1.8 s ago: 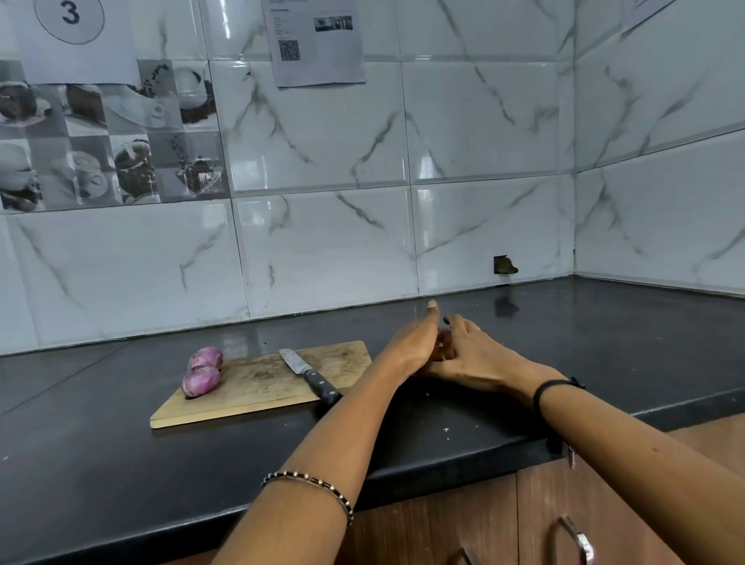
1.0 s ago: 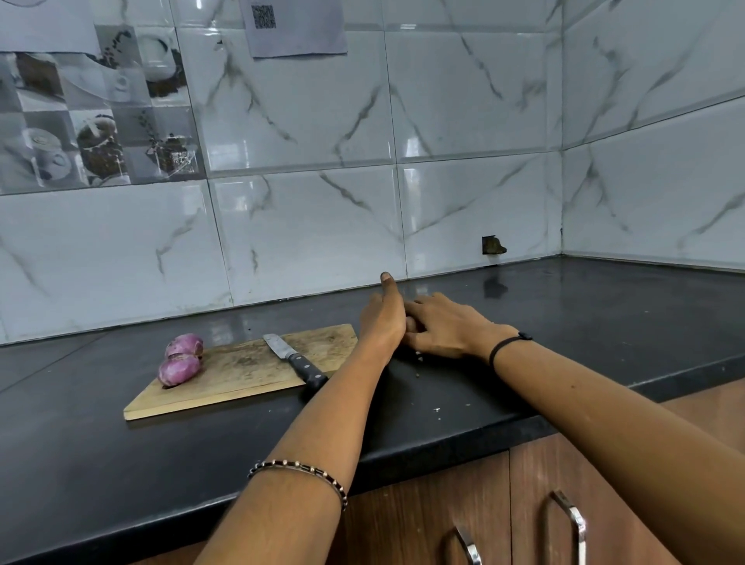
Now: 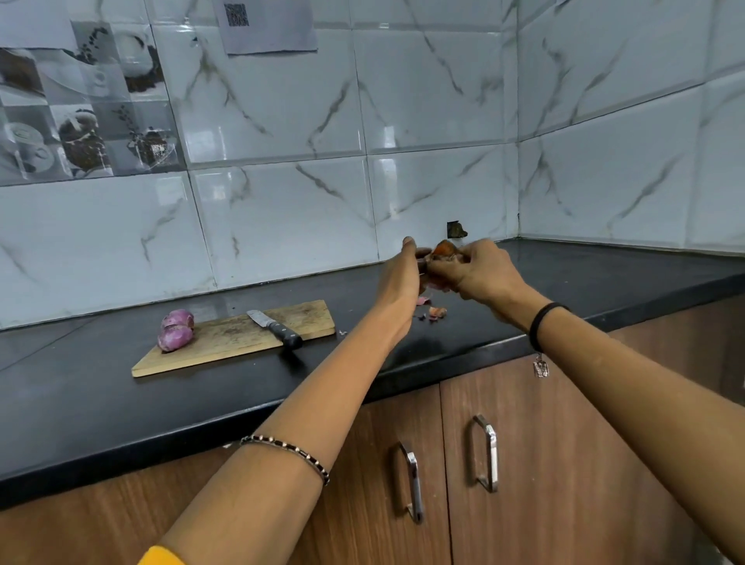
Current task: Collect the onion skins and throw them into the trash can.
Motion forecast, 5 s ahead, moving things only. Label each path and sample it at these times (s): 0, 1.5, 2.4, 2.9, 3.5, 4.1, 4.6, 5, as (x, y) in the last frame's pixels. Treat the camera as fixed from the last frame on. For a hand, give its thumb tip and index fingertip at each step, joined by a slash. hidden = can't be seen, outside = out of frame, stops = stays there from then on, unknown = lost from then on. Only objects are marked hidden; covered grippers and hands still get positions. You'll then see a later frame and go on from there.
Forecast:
large handful of onion skins: (441, 260) outside hidden hidden hidden hidden hidden hidden
left hand: (408, 242)/(439, 256) outside (668, 559)/(657, 558) (597, 415)/(606, 400) (428, 293)/(435, 282) (313, 313)/(315, 318) stops
right hand: (428, 263)/(437, 278) outside outside (621, 417)/(622, 416) (456, 316)/(445, 313) (342, 340)/(338, 324) (344, 319)/(333, 308) (360, 305)/(366, 309)

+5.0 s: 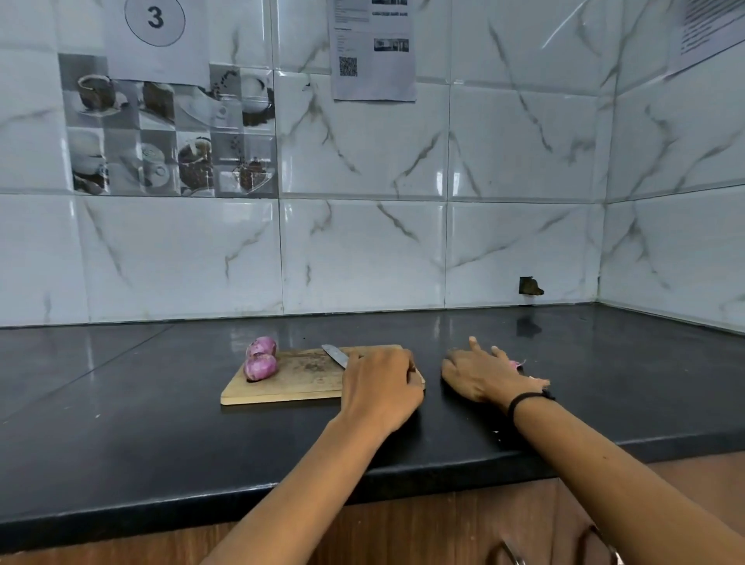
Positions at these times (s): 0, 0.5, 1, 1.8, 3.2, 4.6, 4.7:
right hand: (447, 360)/(447, 363) (410, 347)/(410, 340) (441, 357)/(471, 350) (457, 428)/(434, 400) (538, 422)/(500, 403) (510, 360)/(509, 358) (502, 368)/(499, 369)

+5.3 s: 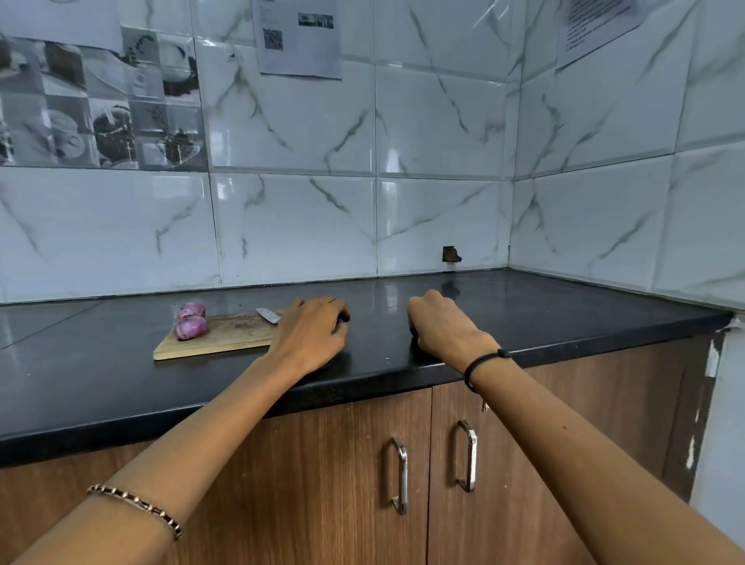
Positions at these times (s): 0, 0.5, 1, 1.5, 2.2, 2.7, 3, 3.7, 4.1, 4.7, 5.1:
small bunch of onion skin scraps: hidden (451, 330) (617, 404) outside hidden hidden hidden hidden hidden hidden hidden
left hand: (341, 317)/(346, 314) (406, 324)/(417, 320) (597, 415)/(623, 401) outside outside (582, 531)/(595, 525) (542, 427)/(555, 415) (361, 335)/(367, 313) (360, 318)/(366, 301) (352, 317)/(360, 299) (355, 320)/(363, 308)
right hand: (435, 323)/(421, 321) (453, 331)/(452, 321) (620, 421)/(618, 408) outside outside (627, 527)/(626, 531) (572, 414)/(569, 412) (381, 367)/(360, 357) (422, 336)/(418, 321) (381, 325)/(404, 317) (437, 328)/(455, 331)

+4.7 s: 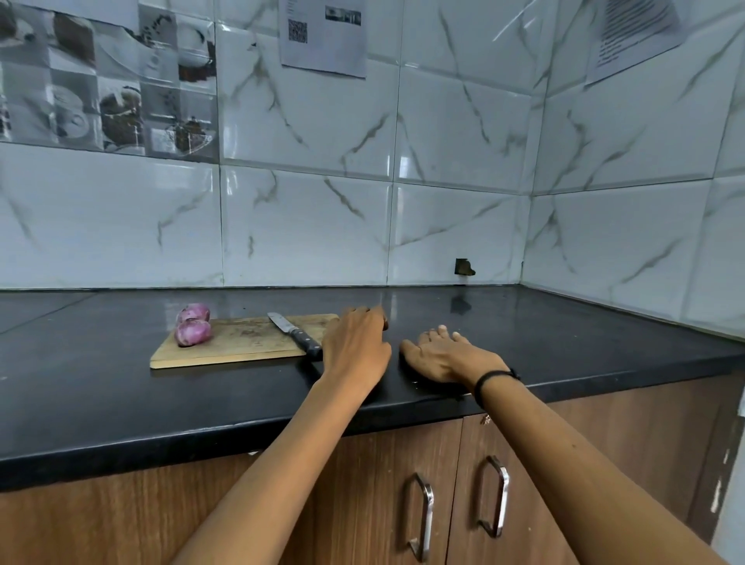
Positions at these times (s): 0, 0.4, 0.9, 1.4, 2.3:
left hand: (374, 331)/(382, 312) (377, 335)/(385, 322) (382, 334)/(389, 322) (383, 337)/(389, 323) (383, 349)/(408, 333)
right hand: (403, 341)/(424, 333) (466, 350)/(481, 353) (513, 344)/(496, 358) (457, 370)/(439, 346) (471, 345)/(436, 360)

